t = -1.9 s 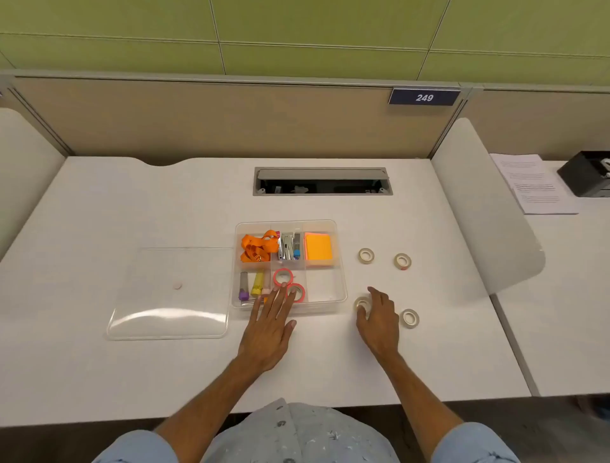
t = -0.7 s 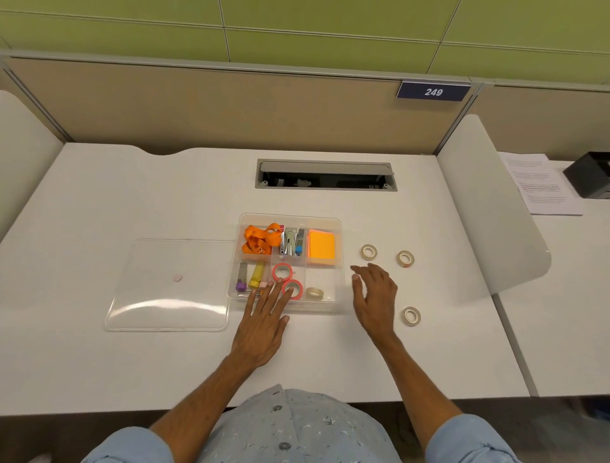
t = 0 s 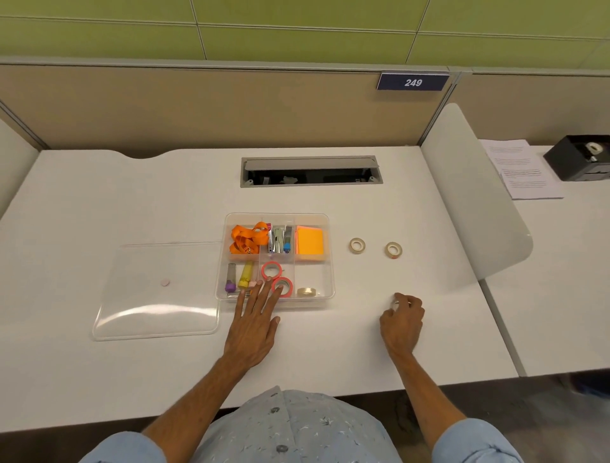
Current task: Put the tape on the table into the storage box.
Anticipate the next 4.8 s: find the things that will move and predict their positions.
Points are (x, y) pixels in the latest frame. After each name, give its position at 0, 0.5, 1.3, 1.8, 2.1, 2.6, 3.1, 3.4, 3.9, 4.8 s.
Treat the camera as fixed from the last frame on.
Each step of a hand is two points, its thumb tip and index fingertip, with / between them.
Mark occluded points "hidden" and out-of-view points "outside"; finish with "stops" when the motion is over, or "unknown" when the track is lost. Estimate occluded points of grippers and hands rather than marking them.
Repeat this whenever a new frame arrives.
small clear tape roll: (396, 305) (334, 280) (314, 286) stops
small clear tape roll: (356, 245) (356, 245) (356, 245) (355, 248) (352, 272) (323, 271) (304, 270) stops
small clear tape roll: (393, 250) (393, 250) (393, 250) (393, 250) (393, 250) (393, 250) (393, 250) (393, 250) (388, 254) (320, 276)
right hand: (387, 316)/(394, 300) (330, 286)/(333, 271) (356, 272)/(355, 257) (353, 274)/(358, 257) (353, 281)/(356, 276) (321, 279)/(323, 260) (335, 275)/(331, 258) (360, 271)/(359, 251) (383, 282)/(389, 264) (320, 287)/(318, 268)

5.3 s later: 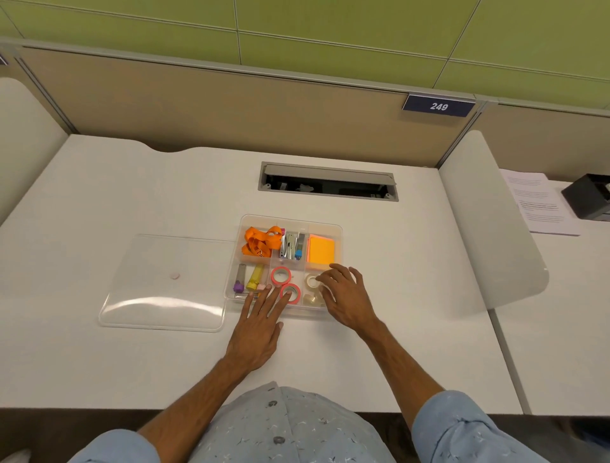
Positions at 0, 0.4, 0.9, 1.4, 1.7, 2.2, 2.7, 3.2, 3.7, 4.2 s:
small clear tape roll: hidden hidden hidden hidden hidden (326, 288) (317, 278) stops
right hand: (325, 288)/(320, 283) (309, 286)/(314, 292) (311, 286)/(315, 283) (308, 288)/(314, 277) (329, 289)/(327, 275) (321, 294)/(327, 285) (310, 278)/(322, 271) (307, 278)/(321, 266) (308, 284)/(321, 266) (325, 279)/(329, 262)

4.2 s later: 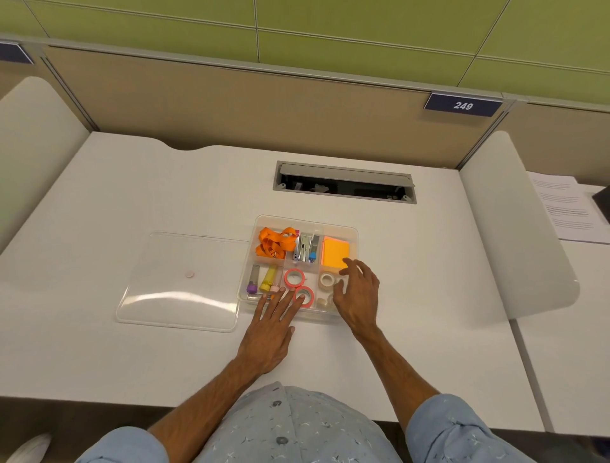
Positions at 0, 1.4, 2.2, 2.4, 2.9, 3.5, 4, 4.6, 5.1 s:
small clear tape roll: hidden hidden (340, 292) (340, 293) (339, 292) (340, 293) (335, 298) (325, 301) (326, 301)
right hand: (340, 283)/(344, 266) (328, 295)/(331, 294) (344, 300)/(344, 286) (336, 306)/(342, 287) (333, 302)/(340, 289) (335, 299)/(342, 290) (332, 301)/(335, 301) stops

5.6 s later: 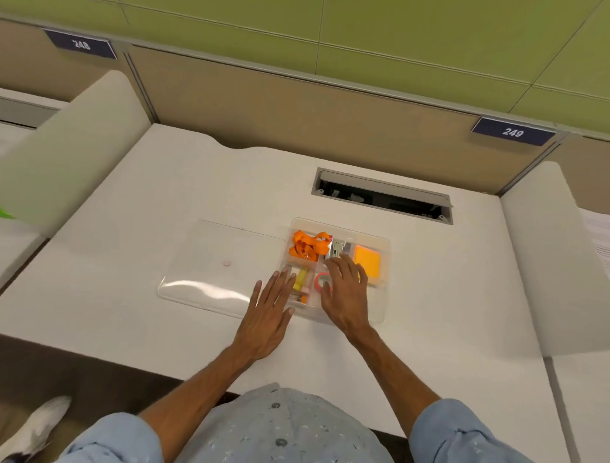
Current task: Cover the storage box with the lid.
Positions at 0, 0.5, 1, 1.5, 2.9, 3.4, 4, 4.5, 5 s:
clear plastic lid: (227, 265) (224, 264) (217, 261) (195, 244) (328, 255) (332, 263) (333, 268) stops
left hand: (290, 306)/(289, 278) (207, 313)/(210, 293) (206, 311)/(209, 301) (162, 262)/(188, 247) (272, 255)/(276, 237) (281, 258)/(279, 242) (286, 263)/(279, 246) (305, 273)/(300, 249) (308, 277)/(296, 251)
right hand: (327, 283)/(327, 263) (242, 316)/(238, 303) (232, 309)/(235, 302) (258, 267)/(242, 250) (389, 268)/(386, 262) (391, 273)/(392, 268) (392, 278)/(392, 272) (357, 289)/(372, 269) (360, 288)/(382, 273)

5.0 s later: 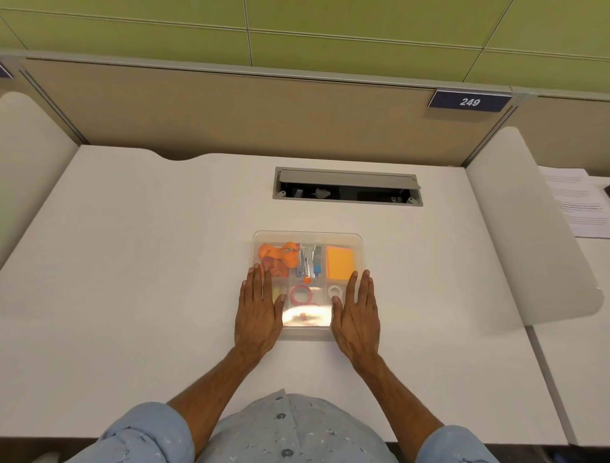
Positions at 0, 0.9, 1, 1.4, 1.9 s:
left hand: (281, 296)/(263, 270) (284, 255)/(276, 234) (285, 256)/(275, 233) (285, 258)/(275, 233) (293, 264)/(286, 240)
right hand: (337, 298)/(358, 276) (332, 252)/(341, 232) stops

